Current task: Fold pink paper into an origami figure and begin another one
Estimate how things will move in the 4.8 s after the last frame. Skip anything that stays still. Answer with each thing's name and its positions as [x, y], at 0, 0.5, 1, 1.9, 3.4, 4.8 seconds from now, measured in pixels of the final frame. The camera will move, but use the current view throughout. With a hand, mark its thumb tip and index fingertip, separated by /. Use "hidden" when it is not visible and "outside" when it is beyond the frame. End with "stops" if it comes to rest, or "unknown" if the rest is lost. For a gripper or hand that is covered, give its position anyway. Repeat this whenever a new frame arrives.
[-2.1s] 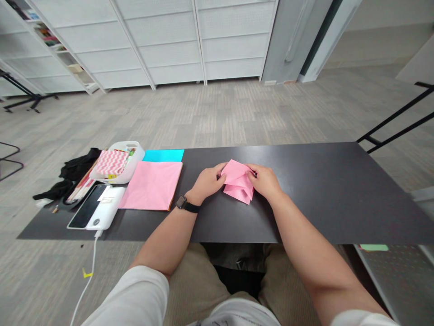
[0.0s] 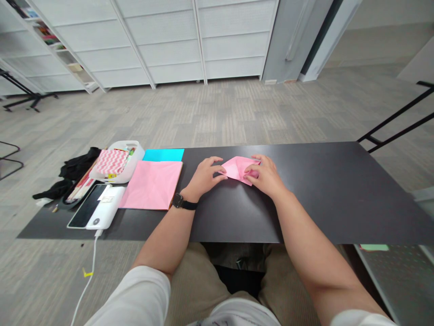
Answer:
folded pink origami paper: [239, 169] [237, 168] [236, 171] [236, 171] [232, 168] [234, 177]
left hand: [225, 177]/[226, 174] [224, 175]/[223, 176] [223, 173]/[225, 170] [239, 190]/[243, 183] [241, 194]/[242, 178] [229, 176]/[235, 173]
right hand: [245, 175]/[245, 174] [246, 172]/[247, 171] [246, 172]/[246, 172] [248, 174]/[253, 164] [245, 173]/[241, 172] [239, 180]/[237, 173]

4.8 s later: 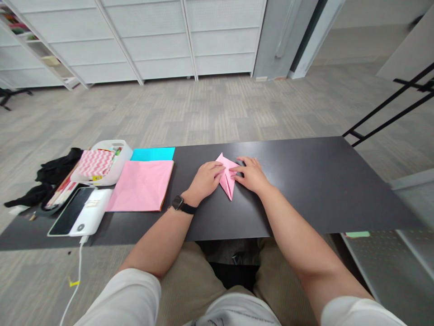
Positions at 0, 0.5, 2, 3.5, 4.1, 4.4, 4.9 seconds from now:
left hand: [221, 174]/[228, 170] [223, 179]/[234, 175] [226, 180]/[227, 171] [222, 181]/[224, 171] [225, 176]/[225, 175] [227, 183]/[228, 175] [228, 191]/[229, 178]

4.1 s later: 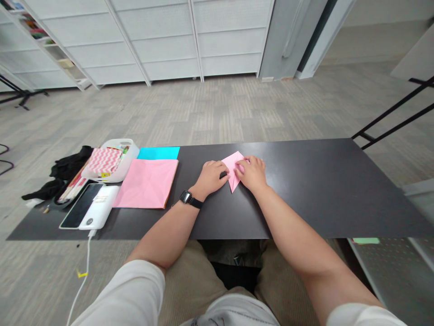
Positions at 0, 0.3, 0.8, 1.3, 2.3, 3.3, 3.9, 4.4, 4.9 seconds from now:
left hand: [229, 176]/[229, 175] [230, 183]/[231, 175] [232, 191]/[233, 178] [234, 190]/[233, 178] [230, 187]/[231, 175] [224, 167]/[223, 161] [224, 170]/[221, 161] [228, 179]/[232, 174] [228, 180]/[234, 175]
right hand: [236, 169]/[237, 165] [236, 170]/[236, 165] [236, 170]/[237, 165] [236, 170]/[236, 165] [247, 172]/[239, 168] [242, 164]/[241, 163] [237, 170]/[236, 166] [245, 169]/[238, 165] [244, 173]/[237, 174]

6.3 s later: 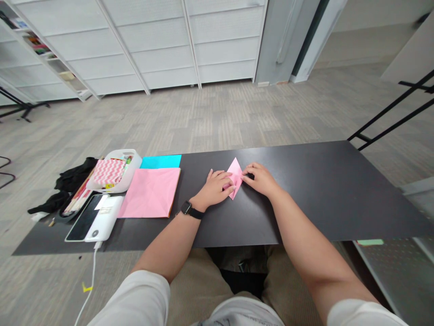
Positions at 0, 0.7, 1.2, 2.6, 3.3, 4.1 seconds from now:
left hand: [234, 188]/[232, 189] [233, 192]/[232, 190] [233, 192]/[234, 185] [231, 183]/[235, 179] [237, 194]/[236, 181] [237, 198]/[237, 182]
right hand: [242, 177]/[241, 176] [240, 176]/[239, 176] [239, 176]/[239, 176] [238, 186]/[240, 178] [241, 176]/[243, 170] [248, 168]/[253, 158]

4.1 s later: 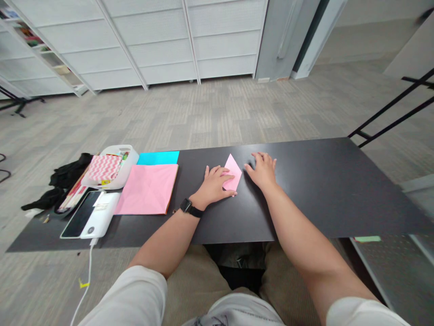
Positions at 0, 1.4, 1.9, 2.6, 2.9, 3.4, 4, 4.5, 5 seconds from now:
left hand: [235, 195]/[235, 179] [214, 178]/[222, 175] [225, 177]/[227, 174] [226, 179]/[223, 177] [225, 179]/[224, 175] [227, 180]/[227, 174] [231, 190]/[228, 174] [233, 196]/[229, 174] [227, 177]/[228, 174]
right hand: [247, 164]/[252, 155] [241, 175]/[238, 176] [242, 176]/[238, 176] [238, 181]/[235, 182] [236, 180]/[230, 179] [236, 178]/[232, 176] stops

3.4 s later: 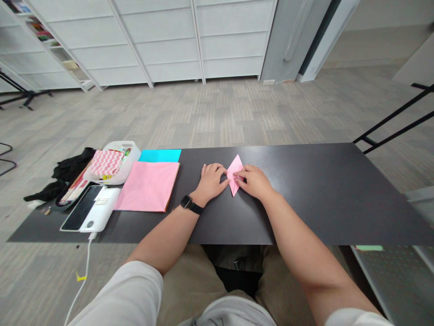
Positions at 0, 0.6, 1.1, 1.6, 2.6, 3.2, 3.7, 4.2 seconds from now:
left hand: [228, 180]/[228, 174] [232, 191]/[229, 175] [233, 197]/[230, 174] [228, 177]/[229, 175] [227, 179]/[232, 170] [228, 179]/[231, 180] [231, 181]/[233, 181] [231, 181]/[234, 182]

